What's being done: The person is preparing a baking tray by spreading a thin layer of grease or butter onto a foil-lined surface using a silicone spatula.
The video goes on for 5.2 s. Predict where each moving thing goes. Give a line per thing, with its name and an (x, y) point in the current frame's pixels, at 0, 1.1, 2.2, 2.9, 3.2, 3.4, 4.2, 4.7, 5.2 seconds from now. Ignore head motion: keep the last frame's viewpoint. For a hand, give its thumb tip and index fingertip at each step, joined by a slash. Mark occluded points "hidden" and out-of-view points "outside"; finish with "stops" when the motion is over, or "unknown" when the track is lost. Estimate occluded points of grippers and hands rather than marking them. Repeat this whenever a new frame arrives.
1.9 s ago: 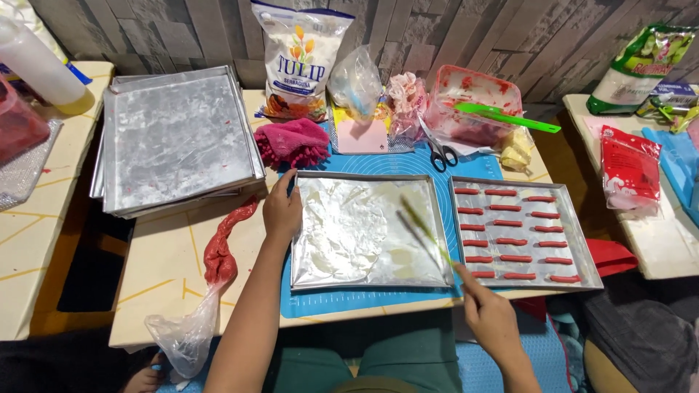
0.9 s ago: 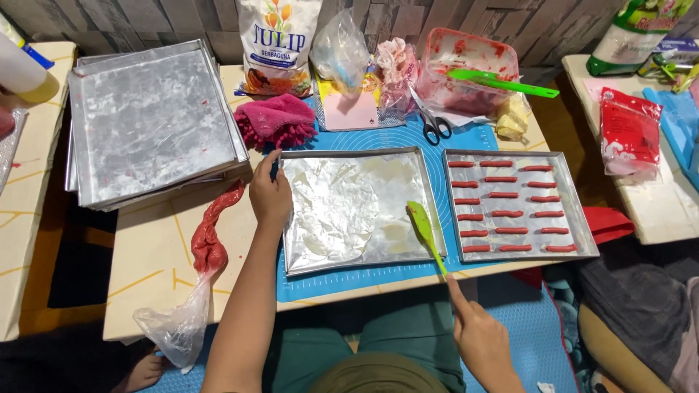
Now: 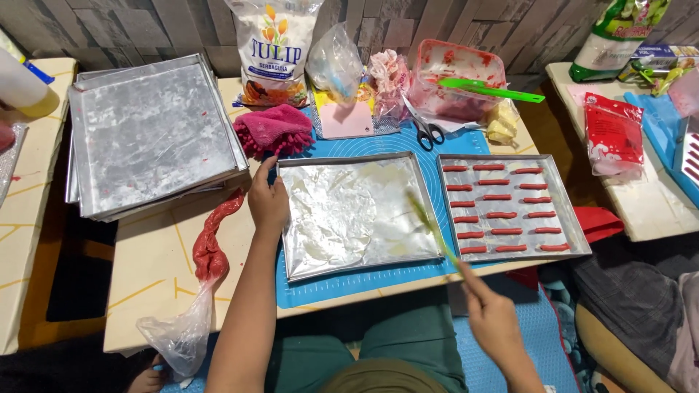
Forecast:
lime green silicone spatula: (434, 231) (361, 202) (351, 189) (335, 187) (349, 172) (345, 173) (331, 169) (343, 170) (348, 222)
left hand: (276, 180)/(275, 158) (276, 178)/(276, 156) (277, 177)/(272, 152) (277, 175)/(272, 150) (279, 174)/(272, 149) (279, 175)/(273, 150) (266, 164)/(274, 152) (273, 168)/(275, 152) (274, 170)/(276, 152)
right hand: (472, 294)/(461, 258) (399, 251)/(386, 216) (398, 221)/(375, 199) (392, 197)/(364, 190) (412, 183)/(383, 178) (406, 186)/(377, 179) (393, 164)/(366, 166) (409, 176)/(376, 171) (415, 218)/(380, 211)

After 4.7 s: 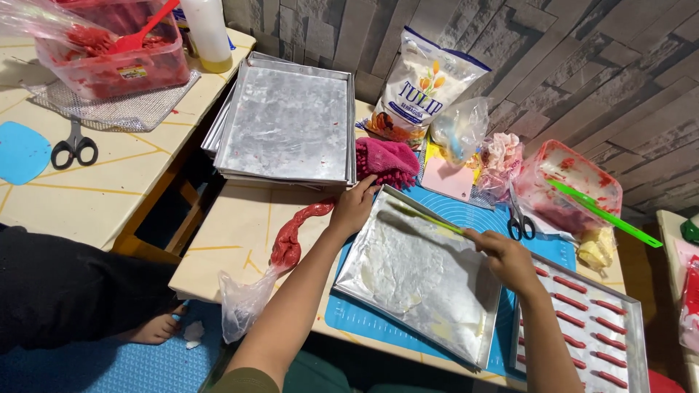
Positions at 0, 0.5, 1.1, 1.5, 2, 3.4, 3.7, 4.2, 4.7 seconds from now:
greased metal baking tray: (424, 272) (422, 272) (423, 269) (422, 270) (419, 270) (410, 264) (415, 262) (413, 266) (416, 268)
lime green silicone spatula: (430, 218) (413, 267) (476, 258) (459, 262) (462, 269) (466, 280) (479, 282) (489, 284) (492, 285)
left hand: (371, 189)/(377, 176) (371, 191)/(377, 176) (379, 198)/(380, 178) (377, 198)/(381, 178) (375, 207)/(366, 202) (414, 244)/(389, 176) (411, 234)/(389, 190) (411, 242)/(402, 189) (450, 327)/(453, 286)
right hand: (493, 253)/(463, 234) (483, 296)/(449, 272) (531, 312)/(512, 280) (513, 310)/(486, 286) (513, 326)/(493, 298) (461, 344)/(470, 318) (467, 346)/(480, 321) (469, 347)/(488, 323) (471, 345)/(487, 322)

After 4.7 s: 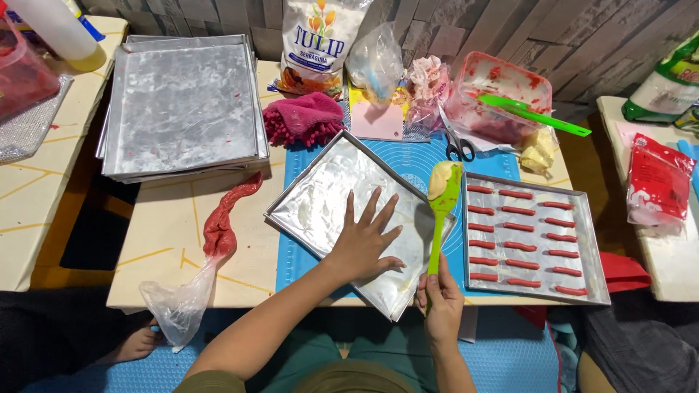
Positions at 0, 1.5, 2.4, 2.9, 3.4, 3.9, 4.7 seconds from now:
greased metal baking tray: (363, 221) (364, 225) (362, 237) (364, 236) (362, 242) (353, 245) (352, 241)
lime green silicone spatula: (440, 216) (368, 248) (394, 204) (400, 200) (400, 201) (394, 238) (397, 208)
left hand: (405, 267)/(403, 227) (317, 239)/(291, 205) (304, 243)/(287, 206) (304, 242)/(287, 204) (301, 237)/(283, 201) (289, 221)/(286, 182) (292, 211)/(290, 186)
right hand: (430, 278)/(443, 252) (422, 304)/(398, 269) (441, 253)/(422, 224) (456, 251)/(434, 221) (452, 252)/(435, 222) (455, 265)/(428, 242) (462, 244)/(432, 222)

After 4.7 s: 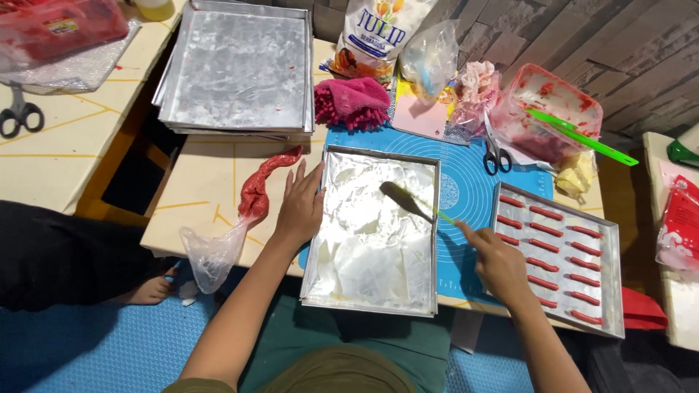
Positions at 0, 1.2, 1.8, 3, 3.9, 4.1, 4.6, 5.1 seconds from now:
lime green silicone spatula: (424, 205) (391, 246) (416, 269) (433, 304) (422, 246) (417, 265) (408, 270) (373, 243)
right hand: (483, 251)/(456, 224) (463, 283)/(434, 258) (493, 302)/(459, 278) (519, 323)/(478, 301) (470, 293)/(462, 267) (478, 317)/(454, 281) (448, 315)/(437, 294) (439, 299)/(409, 263)

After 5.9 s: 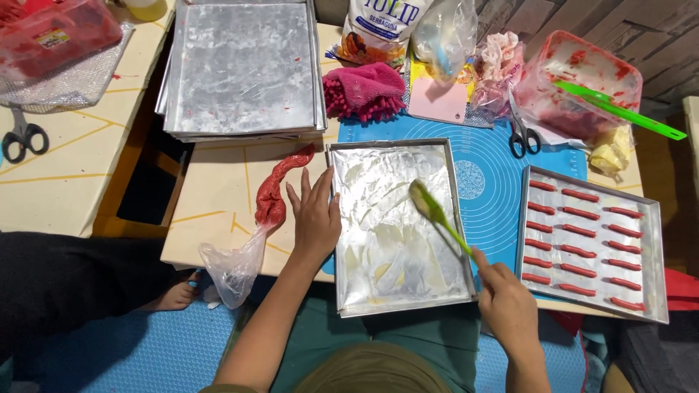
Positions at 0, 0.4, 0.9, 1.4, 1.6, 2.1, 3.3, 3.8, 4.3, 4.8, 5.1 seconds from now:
greased metal baking tray: (399, 224) (399, 222) (397, 221) (390, 244) (389, 246) (389, 245) stops
lime green silicone spatula: (441, 219) (400, 236) (399, 254) (365, 209) (371, 213) (379, 190) (397, 218) (390, 243) (369, 260) (372, 267) (351, 242)
left hand: (334, 197)/(332, 168) (331, 199)/(329, 169) (334, 195)/(336, 171) (339, 191)/(348, 168) stops
right hand: (491, 286)/(475, 247) (473, 274)/(443, 249) (474, 241)/(440, 243) (401, 180)/(390, 185) (404, 186)/(396, 189) (423, 168)/(410, 166) (442, 190)/(429, 192) (443, 217)/(422, 218) (404, 221)/(390, 230) (398, 231)/(391, 241) (399, 213)/(383, 218)

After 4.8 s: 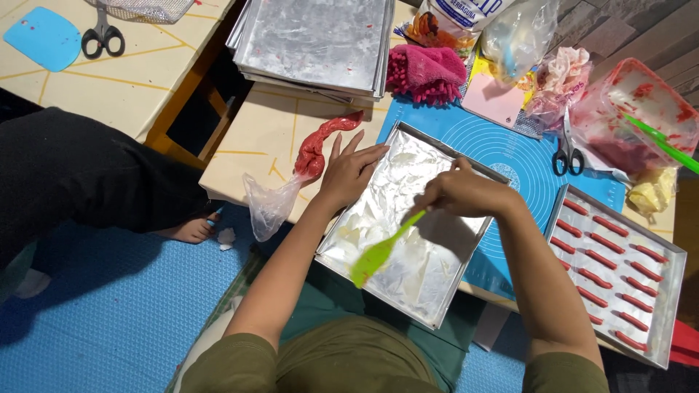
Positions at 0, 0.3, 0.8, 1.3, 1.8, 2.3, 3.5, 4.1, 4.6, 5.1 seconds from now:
greased metal baking tray: (413, 223) (412, 222) (408, 221) (409, 220) (433, 205) (436, 196) stops
lime green silicone spatula: (392, 241) (376, 215) (402, 210) (508, 214) (449, 248) (452, 271) (496, 231) (473, 202) (399, 193) (406, 185)
left hand: (373, 162)/(389, 148) (372, 162)/(390, 147) (372, 162)/(390, 147) (369, 164)/(383, 148) (363, 187)/(382, 142) (364, 192)/(359, 145) (410, 219)/(414, 225) (382, 180)/(378, 181) (375, 186)/(362, 150) (376, 185)/(359, 149)
right hand: (425, 213)/(416, 221) (430, 197)/(413, 198) (467, 208)/(445, 201) (553, 256)/(541, 238) (481, 325)/(472, 274) (492, 329)/(478, 292) (495, 285)/(506, 264) (493, 272)/(491, 236) (440, 246)/(428, 214) (449, 255)/(434, 209)

